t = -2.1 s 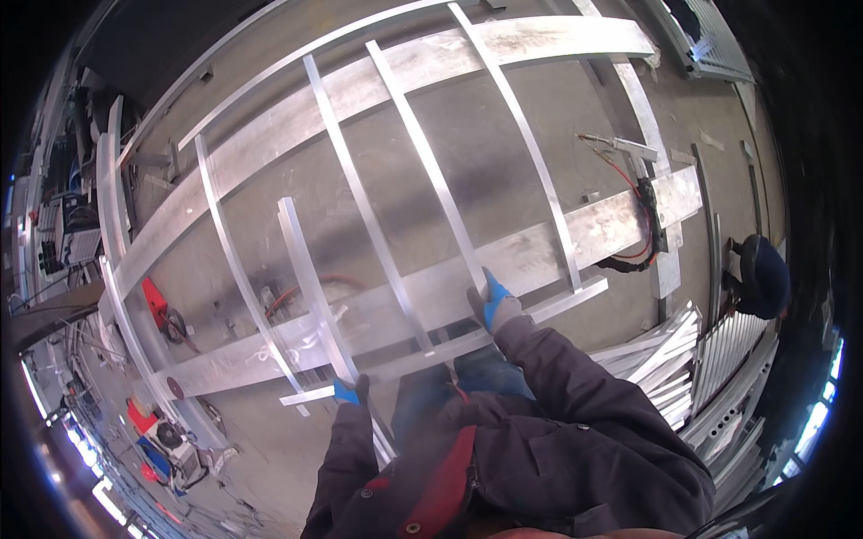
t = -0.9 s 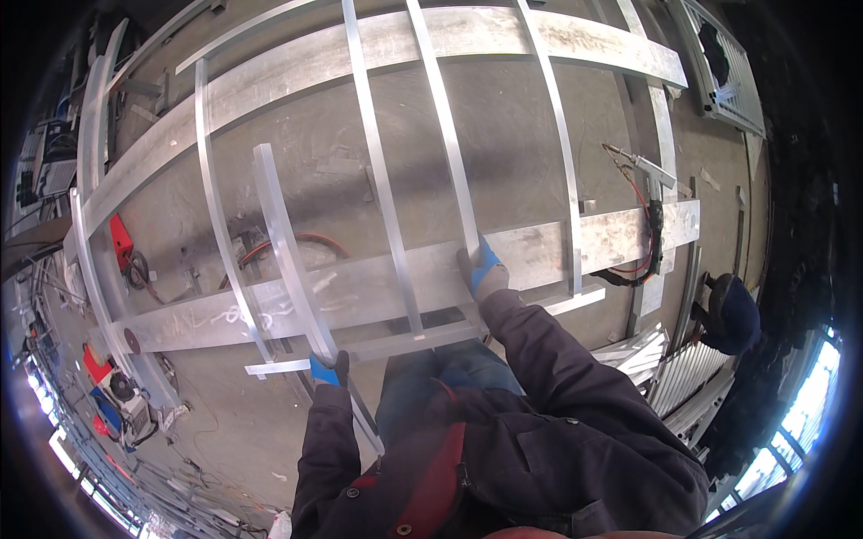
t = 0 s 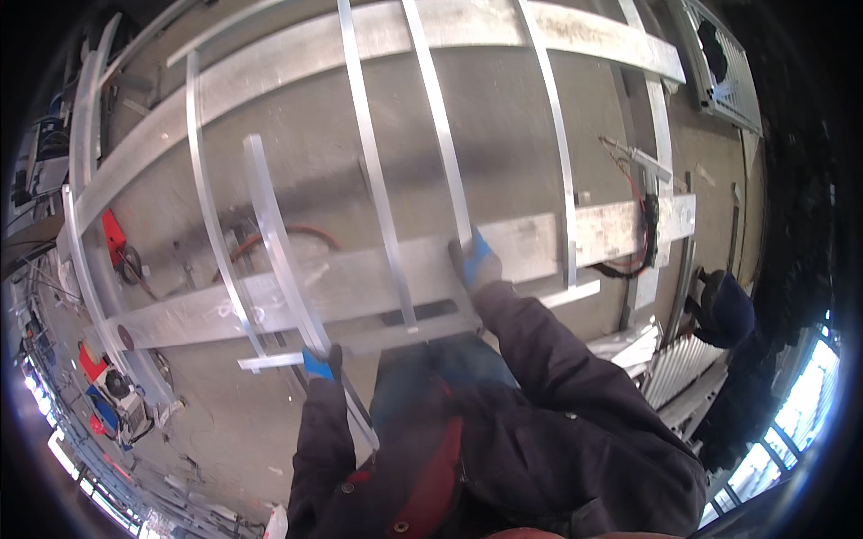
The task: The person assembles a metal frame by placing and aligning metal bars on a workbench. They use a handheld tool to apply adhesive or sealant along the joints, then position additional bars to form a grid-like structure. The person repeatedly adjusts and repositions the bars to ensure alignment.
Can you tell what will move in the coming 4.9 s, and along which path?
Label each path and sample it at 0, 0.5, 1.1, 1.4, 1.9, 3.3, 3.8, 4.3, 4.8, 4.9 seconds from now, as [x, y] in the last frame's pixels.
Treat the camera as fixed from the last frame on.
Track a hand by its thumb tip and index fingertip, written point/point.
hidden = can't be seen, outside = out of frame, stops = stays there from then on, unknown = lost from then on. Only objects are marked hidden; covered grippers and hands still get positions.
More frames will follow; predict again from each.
aluminum square bar: [445, 132] [471, 226] [467, 241] [468, 242] [473, 238] [466, 243] [465, 239] stops
aluminum square bar: [282, 272] [283, 286] [289, 290] [291, 291] [297, 298] [294, 292] [294, 294] stops
aluminum square bar: [293, 269] [295, 284] [302, 287] [303, 288] [310, 295] [306, 290] [306, 292] stops
right hand: [451, 244]/[468, 222] [455, 258]/[479, 231] [465, 289]/[477, 292] [467, 288]/[480, 290] [483, 303]/[485, 282] [469, 284]/[482, 279] [462, 282]/[479, 274] [466, 284]/[480, 245] stops

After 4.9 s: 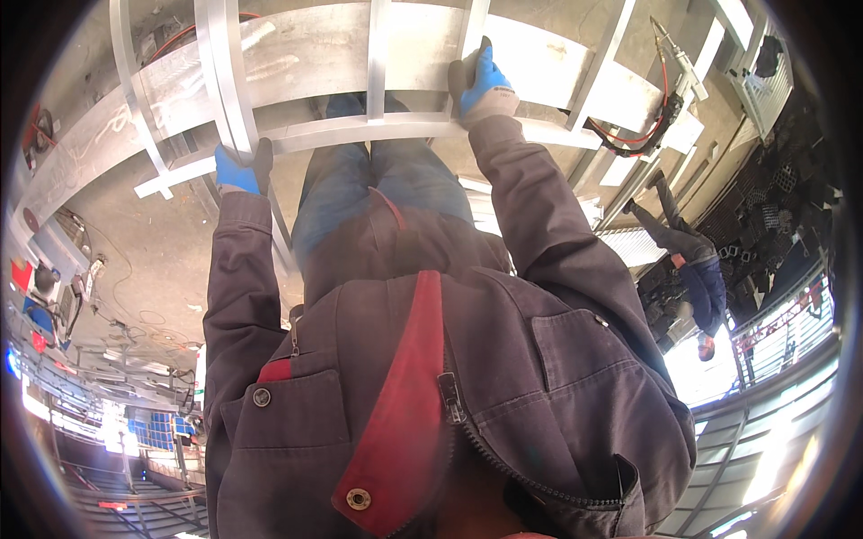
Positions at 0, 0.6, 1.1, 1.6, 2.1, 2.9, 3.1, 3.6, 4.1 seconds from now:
aluminum square bar: [475, 27] [476, 27] outside outside stops
aluminum square bar: [216, 84] [215, 83] [210, 61] hidden hidden outside outside [293, 66] [293, 66]
aluminum square bar: [233, 81] [232, 80] [229, 55] hidden outside outside outside stops
right hand: [460, 78]/[488, 41] [463, 74]/[490, 40] [455, 74]/[496, 48] [286, 215]/[293, 143] [539, 124]/[533, 118] [545, 98]/[556, 86] [534, 83]/[546, 73] [531, 78]/[541, 68] [529, 76]/[541, 66]

